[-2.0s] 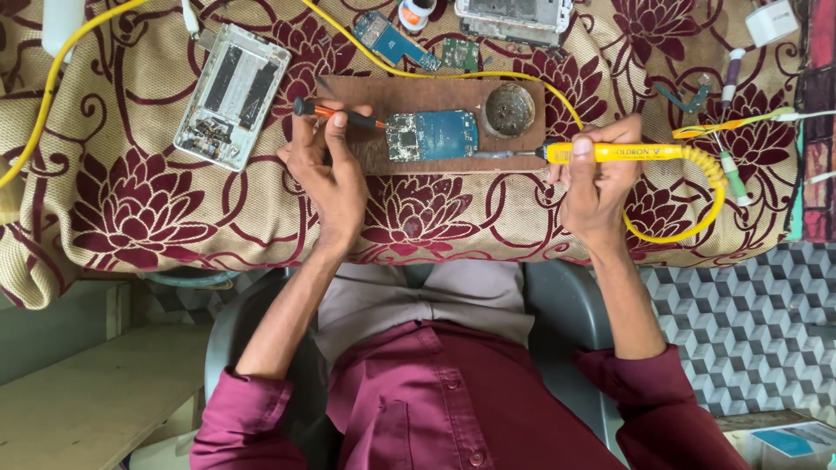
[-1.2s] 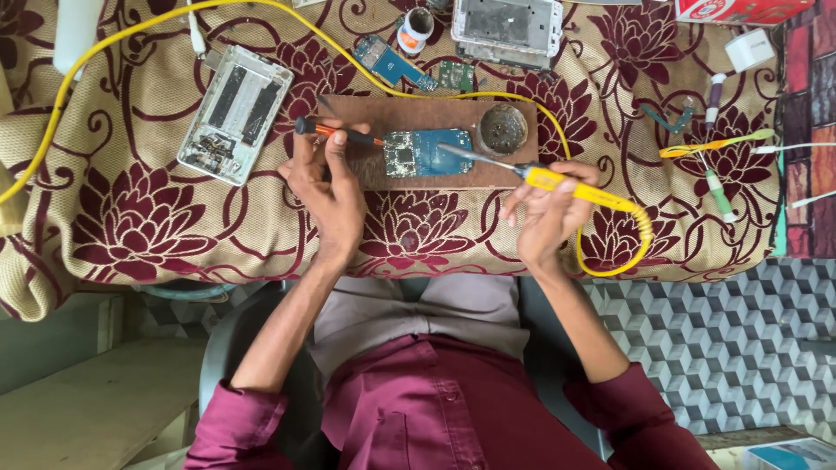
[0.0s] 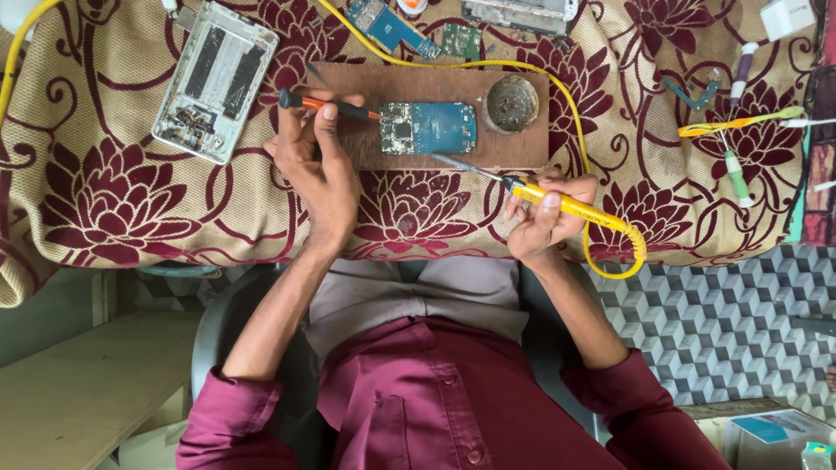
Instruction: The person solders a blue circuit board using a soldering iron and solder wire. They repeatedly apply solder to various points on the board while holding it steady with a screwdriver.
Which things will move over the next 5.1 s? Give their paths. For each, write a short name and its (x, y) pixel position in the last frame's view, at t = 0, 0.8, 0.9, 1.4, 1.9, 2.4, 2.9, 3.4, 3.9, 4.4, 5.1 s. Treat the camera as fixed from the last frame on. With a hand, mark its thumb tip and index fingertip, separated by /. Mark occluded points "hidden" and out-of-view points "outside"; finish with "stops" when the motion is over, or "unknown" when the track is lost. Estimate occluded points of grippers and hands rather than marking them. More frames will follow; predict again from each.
yellow soldering iron: (538, 195) (524, 187) (522, 186) (535, 176) (522, 171) (519, 153) (513, 149) (510, 145) (505, 65) (489, 30) (476, 3)
right hand: (551, 195)/(552, 186) (537, 188)/(530, 179) (535, 187)/(528, 178) (557, 175)/(545, 166) (537, 175)/(522, 157) (539, 163)/(527, 144) (529, 151)/(518, 140) (522, 138)/(513, 137) (483, 50)/(497, 81) (463, 33)/(469, 3) (476, 10)/outside

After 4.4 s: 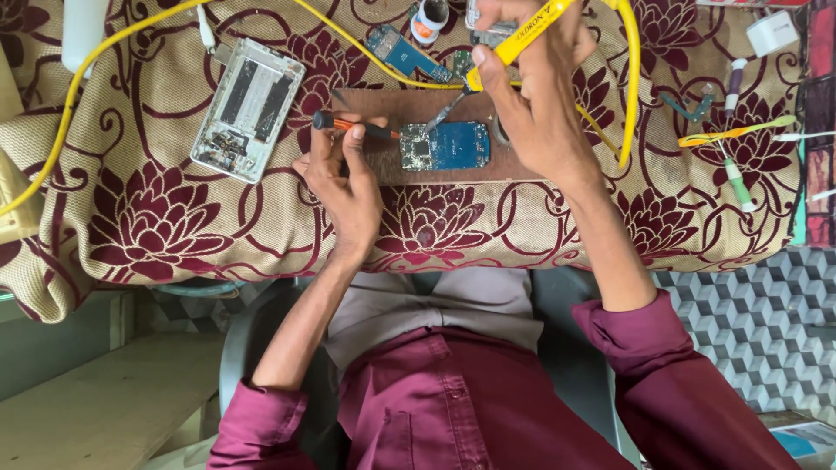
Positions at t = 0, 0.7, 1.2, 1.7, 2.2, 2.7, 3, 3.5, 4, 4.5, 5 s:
yellow soldering iron: (504, 55) (492, 31) (497, 42) (510, 44) (550, 95) (571, 158) (573, 177) (561, 188) (550, 209) (562, 212) (564, 210)
right hand: (480, 59)/(484, 32) (492, 38)/(481, 10) (474, 45)/(497, 38) (505, 23)/(513, 43) (560, 71)/(550, 86) (603, 151)/(580, 149) (600, 177)/(584, 168) (578, 204)/(574, 186) (565, 212)/(574, 203) (582, 213)/(587, 202) (583, 210)/(587, 199)

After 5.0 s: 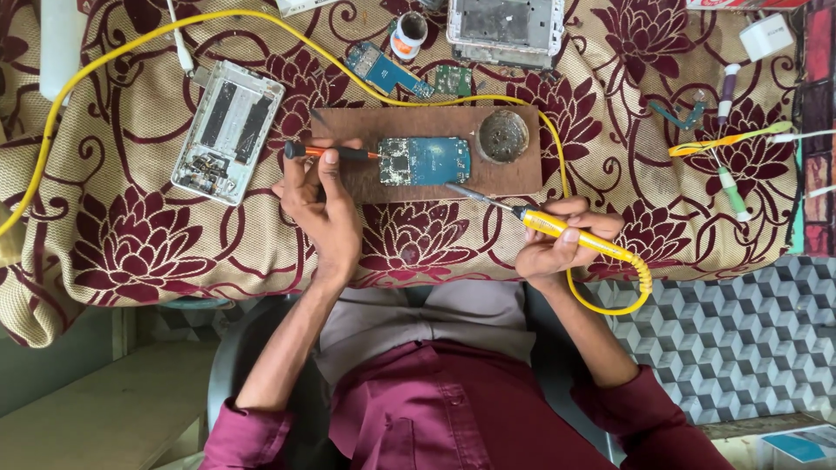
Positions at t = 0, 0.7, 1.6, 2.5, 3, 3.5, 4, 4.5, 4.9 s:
yellow soldering iron: (550, 226) (557, 219) (560, 216) (545, 226) (537, 226) (535, 223) (533, 228) stops
right hand: (568, 225)/(574, 214) (577, 218)/(580, 207) (582, 224)/(581, 210) (561, 231)/(568, 218) (544, 232)/(554, 220) (544, 230)/(555, 217) (543, 234)/(556, 222) stops

